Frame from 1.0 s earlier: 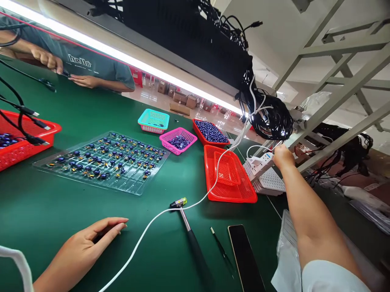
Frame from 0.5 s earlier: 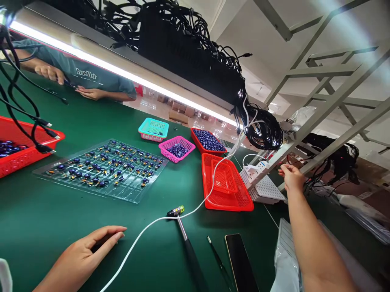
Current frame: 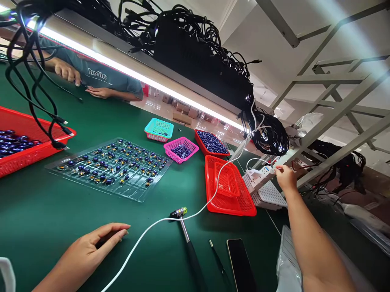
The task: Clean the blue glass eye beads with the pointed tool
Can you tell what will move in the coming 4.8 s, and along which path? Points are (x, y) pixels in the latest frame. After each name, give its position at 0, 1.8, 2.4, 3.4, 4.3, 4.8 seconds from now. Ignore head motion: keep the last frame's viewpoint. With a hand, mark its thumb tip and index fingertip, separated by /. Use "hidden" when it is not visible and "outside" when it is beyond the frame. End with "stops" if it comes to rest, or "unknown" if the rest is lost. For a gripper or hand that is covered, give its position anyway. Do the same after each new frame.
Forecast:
left hand: (125, 231)/(127, 228) (127, 231)/(131, 232) (126, 232)/(130, 230) (129, 232)/(133, 231) (128, 231)/(134, 233) (123, 236)/(131, 235)
right hand: (274, 167)/(276, 166) (278, 163)/(282, 162) (274, 168)/(278, 168) (272, 179)/(273, 180) unknown

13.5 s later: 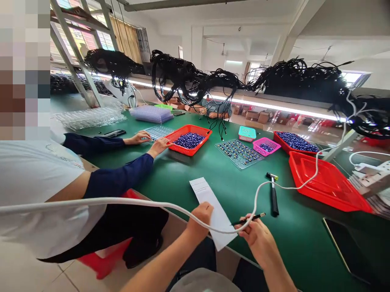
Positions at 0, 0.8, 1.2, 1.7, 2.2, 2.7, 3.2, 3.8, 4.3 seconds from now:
black pointed tweezers: (249, 219) (278, 225) (260, 204) (257, 205) (257, 206) (264, 206) (284, 216) (283, 225) (278, 224)
white paper sheet: (213, 213) (247, 230) (255, 240) (251, 239) stops
left hand: (209, 212)/(213, 214) (229, 215)/(235, 218) (233, 210)/(241, 213) (232, 214)/(241, 212) (233, 213)/(241, 212) (233, 208)/(236, 207) (256, 211)/(255, 210) (254, 216)/(255, 207) (253, 216)/(256, 207)
right hand: (248, 218)/(248, 217) (277, 223)/(276, 225) (257, 203)/(256, 204) (251, 203)/(252, 206) (250, 204)/(251, 208) (260, 204)/(259, 207) (279, 212)/(279, 215) (270, 222)/(270, 216) (267, 220)/(266, 215)

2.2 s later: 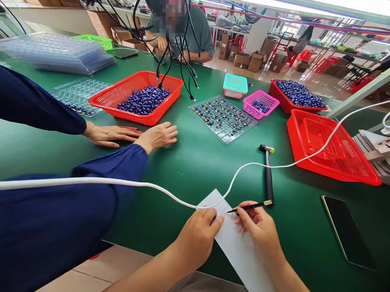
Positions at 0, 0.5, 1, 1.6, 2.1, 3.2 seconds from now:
black pointed tweezers: (249, 207) (259, 210) (289, 225) (285, 237) (279, 238) (277, 249)
white paper sheet: (236, 242) (245, 253) (248, 240) stops
left hand: (213, 224)/(225, 217) (213, 219)/(217, 213) (248, 221)/(245, 218) (243, 221)/(245, 205) stops
right hand: (239, 208)/(239, 207) (254, 212)/(251, 209) (283, 223)/(280, 219) (267, 231)/(266, 222) (263, 231)/(261, 222) (259, 236)/(258, 228)

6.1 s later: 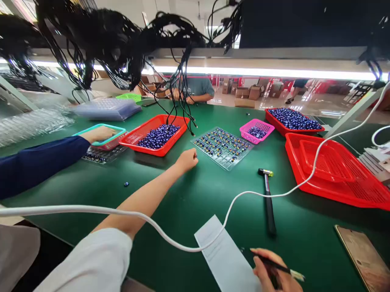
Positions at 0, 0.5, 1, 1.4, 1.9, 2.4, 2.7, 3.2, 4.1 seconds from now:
black pointed tweezers: hidden (256, 252) (246, 239) (245, 238) (247, 237) (245, 237) (245, 235) (245, 238) (286, 256)
white paper sheet: (224, 260) (225, 272) (227, 283) (229, 278) (232, 284) (235, 291) (235, 288) (235, 285) (240, 290)

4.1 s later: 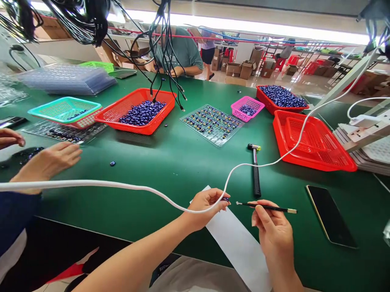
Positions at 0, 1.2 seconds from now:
black pointed tweezers: (268, 208) (255, 207)
blue glass eye bead: (225, 200) (230, 211)
left hand: (229, 206)/(229, 201) (234, 217)/(232, 208)
right hand: (258, 206)/(258, 203) (249, 207)/(248, 204)

